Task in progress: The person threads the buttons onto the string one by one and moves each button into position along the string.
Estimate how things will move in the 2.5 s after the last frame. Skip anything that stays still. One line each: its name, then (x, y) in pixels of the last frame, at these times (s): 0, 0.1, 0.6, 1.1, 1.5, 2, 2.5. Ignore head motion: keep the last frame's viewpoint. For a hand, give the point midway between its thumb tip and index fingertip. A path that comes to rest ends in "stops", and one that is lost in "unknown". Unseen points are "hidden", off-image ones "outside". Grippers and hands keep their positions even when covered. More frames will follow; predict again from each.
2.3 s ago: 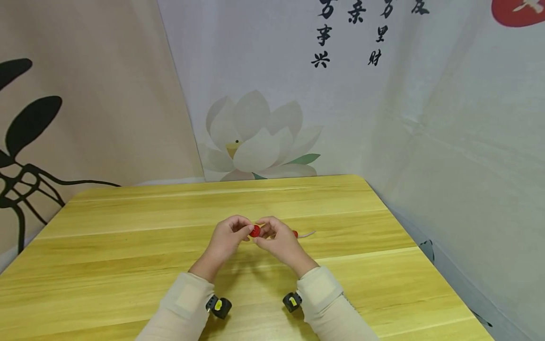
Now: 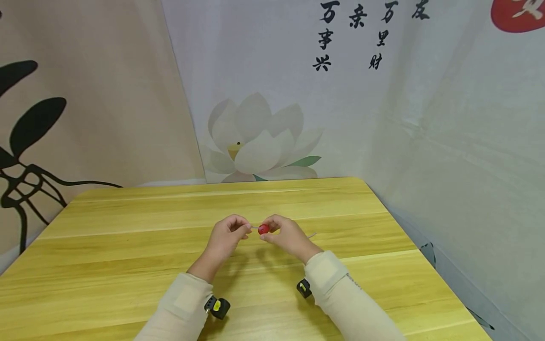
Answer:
right hand: (256, 231) (256, 231) (260, 231) (262, 233) (263, 237) stops

